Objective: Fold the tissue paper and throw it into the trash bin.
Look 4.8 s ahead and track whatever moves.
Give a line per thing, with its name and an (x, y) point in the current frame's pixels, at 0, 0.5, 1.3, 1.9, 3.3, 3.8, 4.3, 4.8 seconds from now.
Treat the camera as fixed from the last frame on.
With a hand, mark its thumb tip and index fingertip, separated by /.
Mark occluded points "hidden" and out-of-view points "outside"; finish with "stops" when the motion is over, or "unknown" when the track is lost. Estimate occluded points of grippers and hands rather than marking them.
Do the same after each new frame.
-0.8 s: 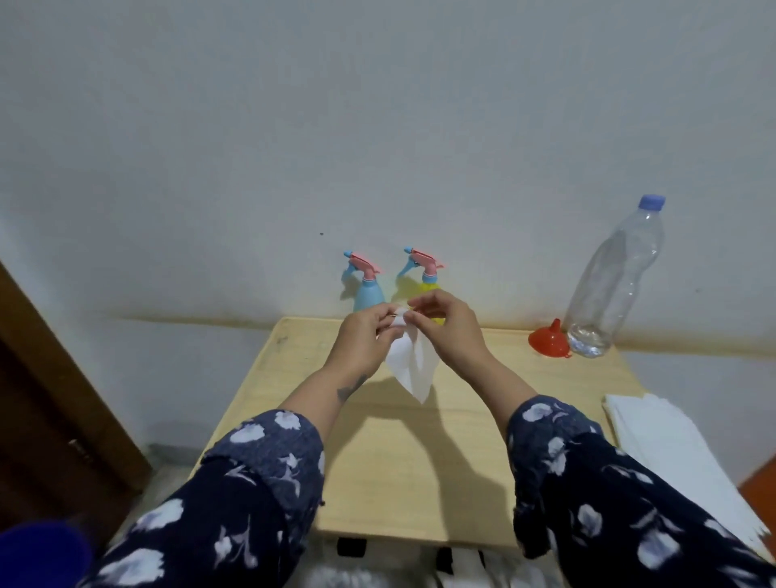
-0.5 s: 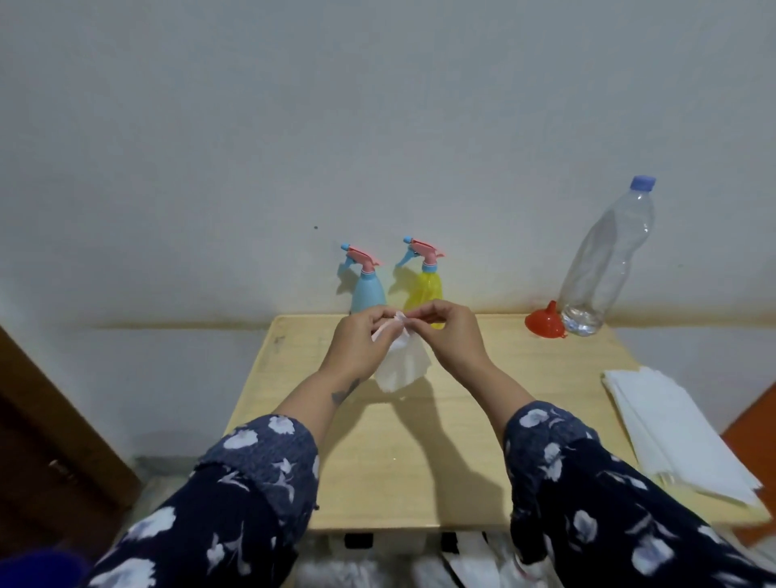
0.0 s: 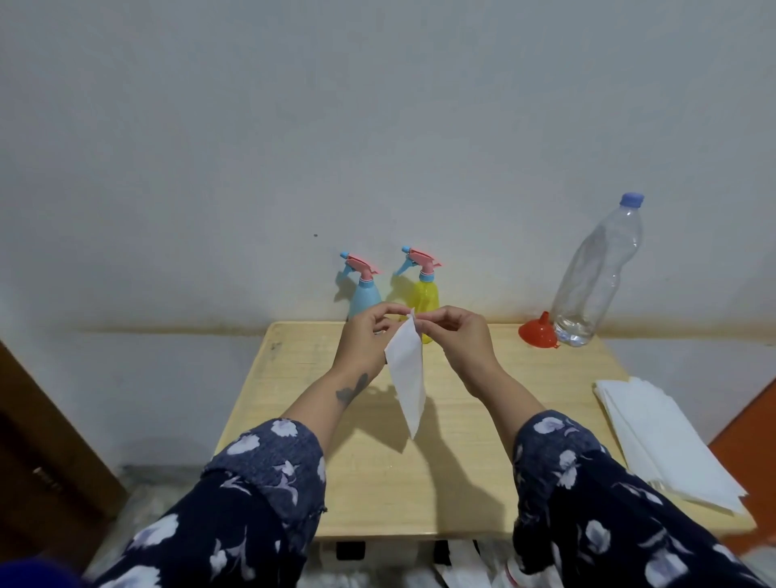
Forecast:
white tissue paper sheet: (406, 370) (428, 363) (415, 368) (379, 391) (370, 403) (369, 455) (371, 480) (382, 520)
left hand: (407, 318)/(412, 312) (423, 313)/(426, 316) (360, 322)/(384, 324) (353, 372)/(352, 342) (350, 405)/(359, 379) (350, 484)/(358, 445) (363, 523)/(361, 465) (375, 568)/(366, 497)
right hand: (414, 322)/(416, 319) (434, 325)/(436, 322) (473, 322)/(444, 313) (408, 374)/(406, 341) (389, 400)/(379, 380) (398, 473)/(381, 444) (400, 508)/(384, 467) (422, 544)/(400, 504)

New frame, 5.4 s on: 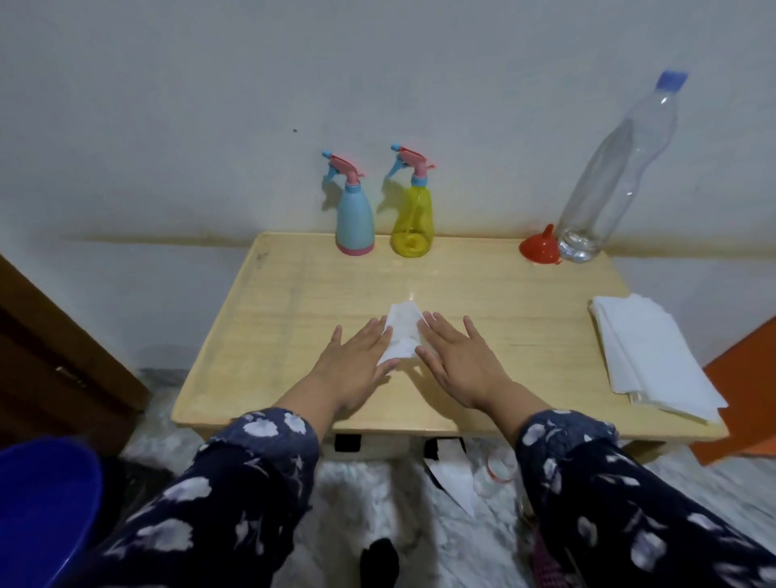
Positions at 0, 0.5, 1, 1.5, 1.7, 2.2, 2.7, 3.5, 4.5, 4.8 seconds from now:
white tissue paper sheet: (404, 331) (418, 273) (413, 271) (422, 306) (428, 335) (446, 394) (477, 406) (488, 269) (495, 295) (507, 348)
left hand: (393, 359)/(390, 324) (411, 283)/(406, 262) (407, 285)/(405, 263) (421, 321)/(409, 301) (423, 358)/(416, 328) (443, 423)/(434, 385) (471, 435)/(461, 386) (482, 283)/(470, 264) (495, 313)/(488, 294) (507, 371)/(501, 344)
right hand: (417, 346)/(420, 316) (427, 277)/(434, 265) (432, 278)/(423, 267) (447, 321)/(434, 306) (458, 350)/(443, 331) (484, 415)/(462, 390) (508, 433)/(498, 411) (513, 274)/(500, 259) (520, 314)/(506, 298) (538, 372)/(519, 347)

